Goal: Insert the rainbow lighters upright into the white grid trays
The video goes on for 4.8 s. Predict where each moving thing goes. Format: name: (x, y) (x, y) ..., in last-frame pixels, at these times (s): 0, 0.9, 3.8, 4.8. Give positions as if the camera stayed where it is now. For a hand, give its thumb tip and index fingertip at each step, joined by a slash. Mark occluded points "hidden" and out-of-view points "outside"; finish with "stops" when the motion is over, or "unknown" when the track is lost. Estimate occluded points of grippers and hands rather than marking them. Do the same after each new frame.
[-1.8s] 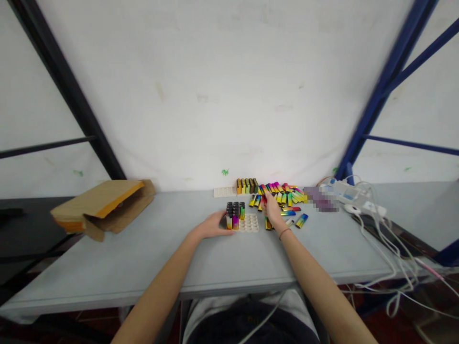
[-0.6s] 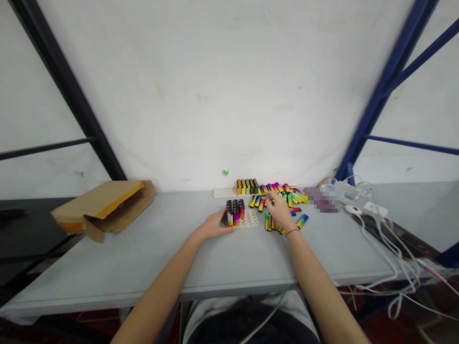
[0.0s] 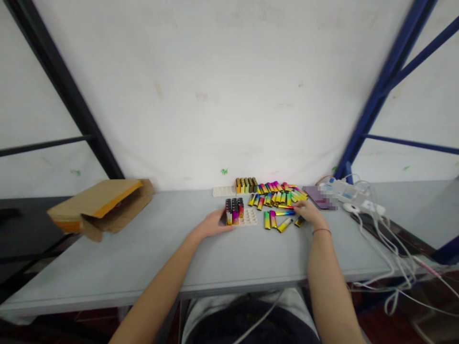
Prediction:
red rainbow lighter: hidden (296, 193) (279, 200) (244, 213)

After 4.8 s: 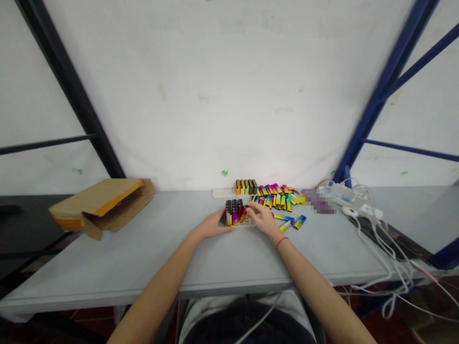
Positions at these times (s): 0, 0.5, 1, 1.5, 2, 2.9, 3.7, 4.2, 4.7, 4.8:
magenta rainbow lighter: (272, 219) (272, 219) (272, 219) (270, 216) (268, 204) (269, 207) (275, 204) (271, 206) (267, 207) (262, 208)
right hand: (246, 210)/(243, 208) (245, 210)/(241, 208) (244, 211)/(239, 209) (266, 213)/(271, 216) (265, 208)/(267, 208) (275, 191)/(266, 206) (282, 193)/(272, 208) unknown

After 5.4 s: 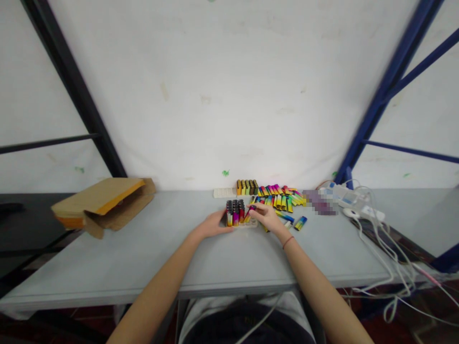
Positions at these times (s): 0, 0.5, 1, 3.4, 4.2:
magenta rainbow lighter: (250, 214) (241, 219) stops
green rainbow lighter: (266, 228) (266, 228) (261, 218) (274, 202) (248, 207)
right hand: (248, 212)/(246, 210) (246, 213)/(243, 211) (262, 222)/(266, 223) (272, 195)/(266, 202) (249, 210)/(245, 203)

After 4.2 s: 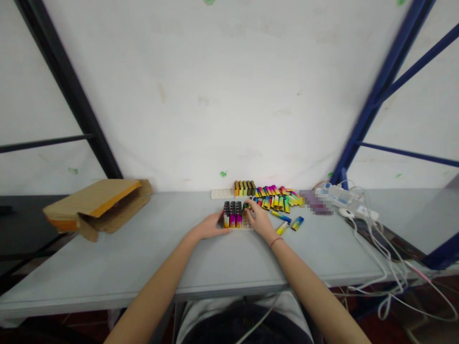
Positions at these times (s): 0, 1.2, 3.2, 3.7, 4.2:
blue rainbow lighter: (297, 223) hidden hidden hidden (259, 209)

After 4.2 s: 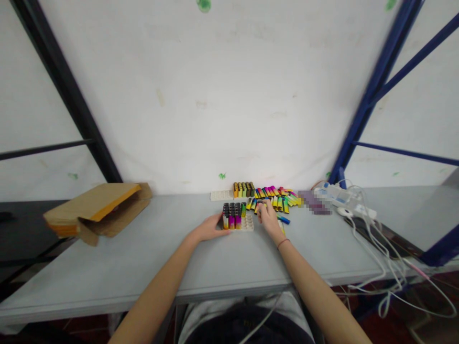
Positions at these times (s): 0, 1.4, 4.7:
blue rainbow lighter: (258, 210) (244, 212) (244, 212)
right hand: (258, 203)/(259, 208) (274, 213)/(278, 215) unknown

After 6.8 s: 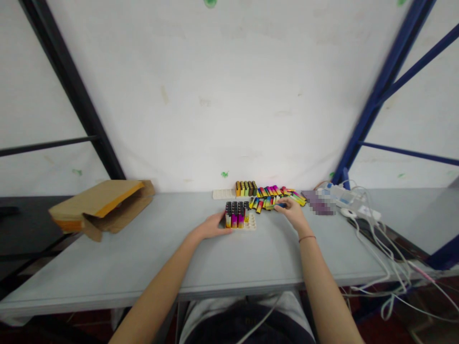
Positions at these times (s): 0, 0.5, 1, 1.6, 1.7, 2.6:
right hand: (273, 205)/(279, 203) (272, 200)/(274, 201) (271, 204)/(273, 202) (271, 201)/(271, 201) (271, 199)/(270, 200) unknown

